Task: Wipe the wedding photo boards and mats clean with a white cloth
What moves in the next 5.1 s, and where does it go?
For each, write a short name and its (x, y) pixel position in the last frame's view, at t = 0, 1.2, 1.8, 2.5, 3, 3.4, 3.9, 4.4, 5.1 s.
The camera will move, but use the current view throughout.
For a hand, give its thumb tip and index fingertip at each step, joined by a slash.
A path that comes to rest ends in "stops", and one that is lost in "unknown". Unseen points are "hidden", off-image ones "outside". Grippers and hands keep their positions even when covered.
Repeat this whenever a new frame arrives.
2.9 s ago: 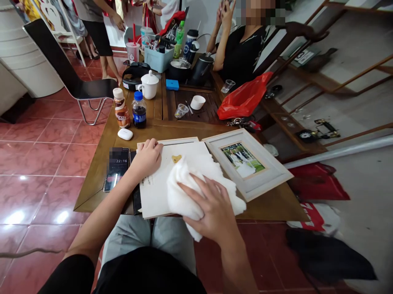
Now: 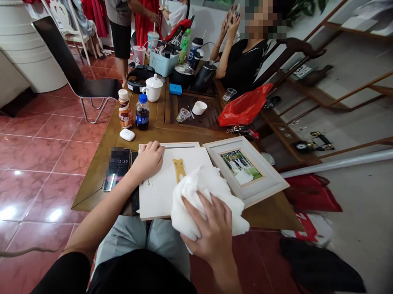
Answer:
white cloth: (204, 204) (203, 195) (195, 171) (203, 198) (193, 169) (201, 189) (196, 173) (200, 185) (195, 171)
right hand: (181, 224)/(184, 198) (180, 205)/(179, 182) (173, 175)/(174, 156) (179, 209)/(179, 185) (171, 172)/(173, 153) (177, 199)/(177, 176) (173, 179)/(174, 159) (177, 195)/(177, 172) (173, 176)/(174, 157)

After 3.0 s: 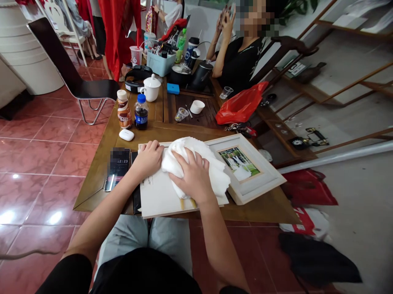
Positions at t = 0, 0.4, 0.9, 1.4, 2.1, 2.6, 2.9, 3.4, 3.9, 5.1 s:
white cloth: (193, 167) (201, 187) (195, 171) (200, 183) (195, 169) (203, 192) (202, 187) (197, 176) (206, 193) (208, 176)
right hand: (172, 171)/(173, 152) (178, 197)/(178, 174) (173, 177)/(174, 158) (177, 193)/(177, 171) (173, 175)/(174, 156) (180, 201)/(180, 177) (178, 191)/(178, 170) (175, 186)/(172, 167) (184, 201)/(180, 180) (188, 178)/(188, 161)

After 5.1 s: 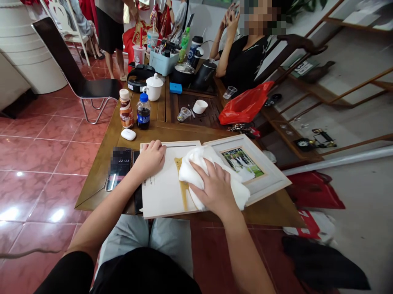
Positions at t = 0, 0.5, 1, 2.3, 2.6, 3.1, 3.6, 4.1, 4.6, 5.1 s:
white cloth: (210, 177) (212, 173) (218, 185) (210, 196) (190, 192) (186, 189) (212, 184) (196, 175) (208, 169) (197, 160)
right hand: (190, 179)/(190, 162) (192, 175)/(194, 158) (198, 186)/(199, 168) (184, 203)/(185, 182) (158, 214)/(159, 187) (157, 206)/(158, 180) (190, 180)/(193, 165) (172, 181)/(172, 163) (186, 166)/(186, 153) (178, 163)/(175, 150)

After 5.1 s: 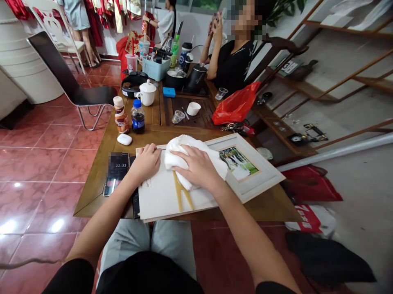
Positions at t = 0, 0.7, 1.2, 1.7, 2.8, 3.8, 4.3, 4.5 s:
white cloth: (193, 161) (219, 198) (206, 165) (215, 186) (193, 164) (196, 187) (186, 164) (185, 163)
right hand: (175, 165)/(171, 152) (201, 208)/(195, 187) (187, 168)/(186, 152) (197, 194)/(194, 175) (180, 176)/(172, 161) (176, 204)/(169, 184) (165, 174)/(161, 159) (167, 179)/(162, 164)

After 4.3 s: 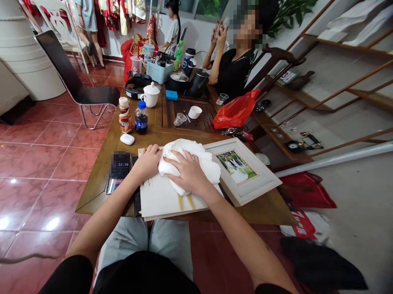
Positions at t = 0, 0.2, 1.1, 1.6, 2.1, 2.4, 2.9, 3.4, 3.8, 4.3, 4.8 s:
white cloth: (187, 165) (186, 164) (184, 185) (167, 187) (190, 192) (210, 193) (206, 166) (201, 165) (209, 189) (208, 184) (193, 162)
right hand: (166, 174)/(163, 160) (167, 179)/(163, 165) (157, 202)/(155, 183) (153, 223)/(141, 202) (177, 224)/(169, 202) (199, 211)/(192, 196) (190, 168)/(188, 154) (188, 176)/(182, 161) (198, 211)/(188, 189) (192, 195)/(186, 177) (175, 171)/(171, 157)

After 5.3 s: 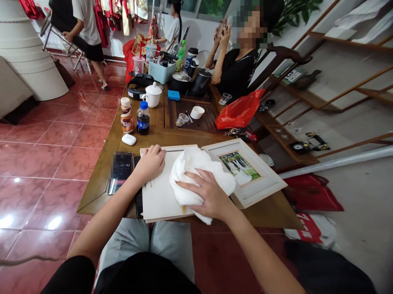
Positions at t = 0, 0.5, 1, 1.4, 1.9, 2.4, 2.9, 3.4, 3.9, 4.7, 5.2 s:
white cloth: (198, 180) (198, 193) (194, 169) (189, 165) (190, 192) (181, 191) (183, 193) (214, 200) (204, 164) (209, 196) (203, 171)
right hand: (183, 205)/(175, 183) (182, 225)/(171, 200) (170, 174)/(170, 158) (171, 182)/(166, 166) (177, 226)/(165, 201) (159, 234)/(152, 203) (158, 231)/(154, 200) (198, 218)/(192, 196) (189, 166)/(186, 152) (200, 224)/(187, 199) (182, 174)/(180, 159)

